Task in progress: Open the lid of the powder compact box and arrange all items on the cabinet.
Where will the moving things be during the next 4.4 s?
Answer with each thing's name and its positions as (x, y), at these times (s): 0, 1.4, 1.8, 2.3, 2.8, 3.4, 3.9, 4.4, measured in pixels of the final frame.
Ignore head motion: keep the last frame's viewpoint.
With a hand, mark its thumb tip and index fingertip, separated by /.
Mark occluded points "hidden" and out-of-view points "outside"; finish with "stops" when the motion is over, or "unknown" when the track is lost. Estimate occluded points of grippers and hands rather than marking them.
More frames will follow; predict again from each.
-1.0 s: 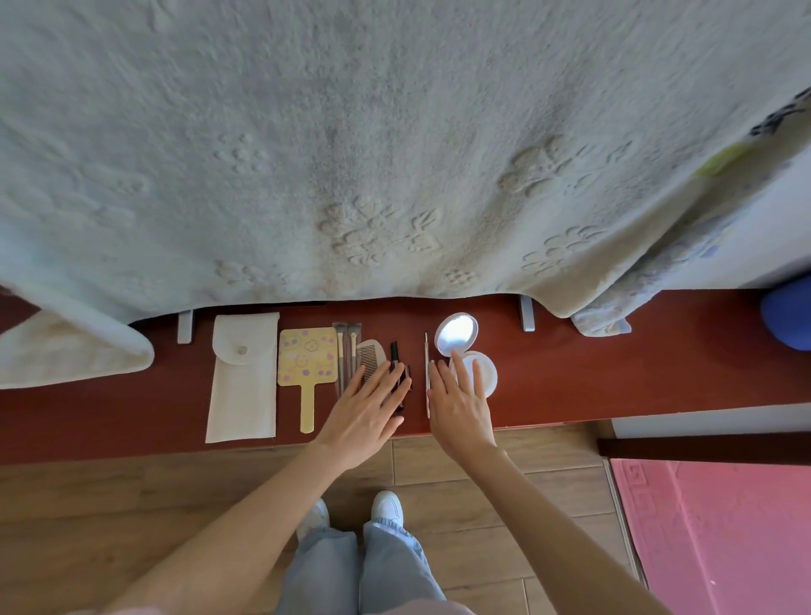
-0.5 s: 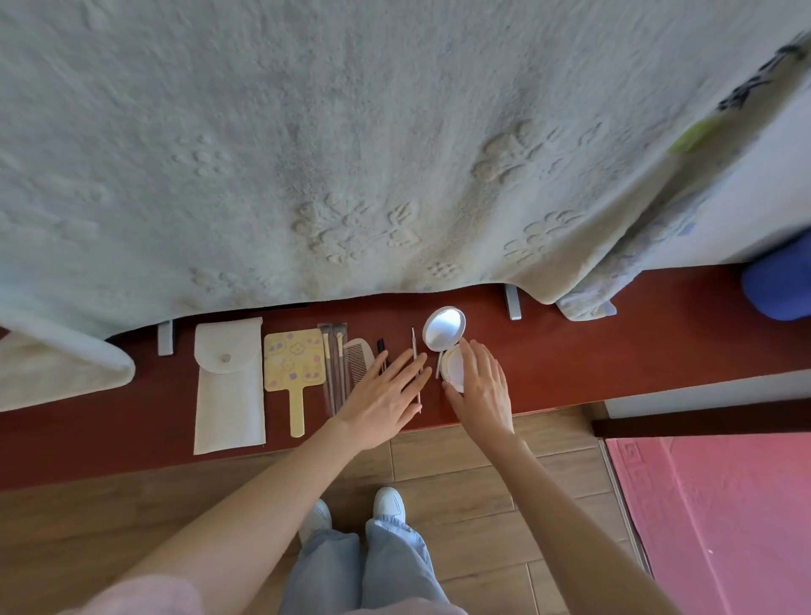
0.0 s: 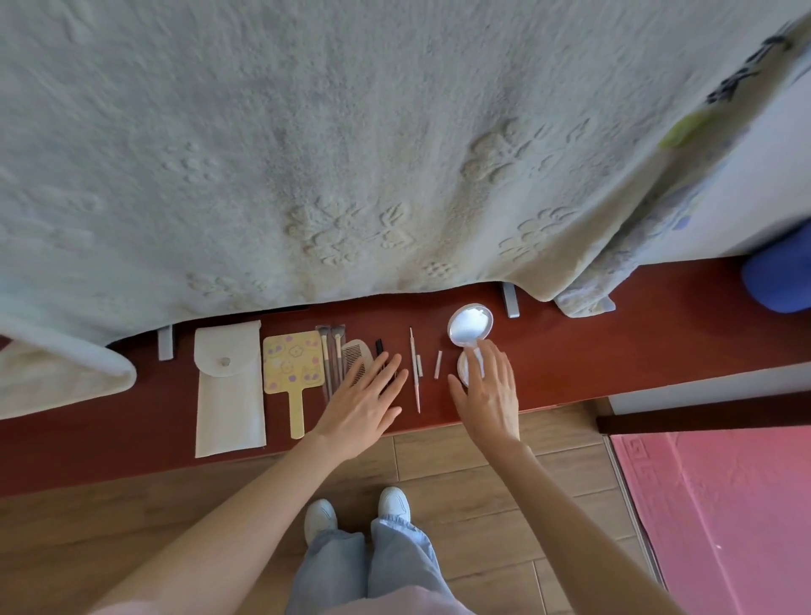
white round powder compact with mirror lid: (471, 344) (476, 346) (476, 346) (471, 347) (462, 343) (441, 353) (434, 353) (434, 352)
right hand: (458, 378)/(473, 351) (406, 391)/(405, 359) (427, 382)/(436, 345) (459, 395)/(478, 346) (437, 384)/(462, 339) (432, 402)/(452, 356) (421, 401)/(445, 356) (420, 401)/(446, 354)

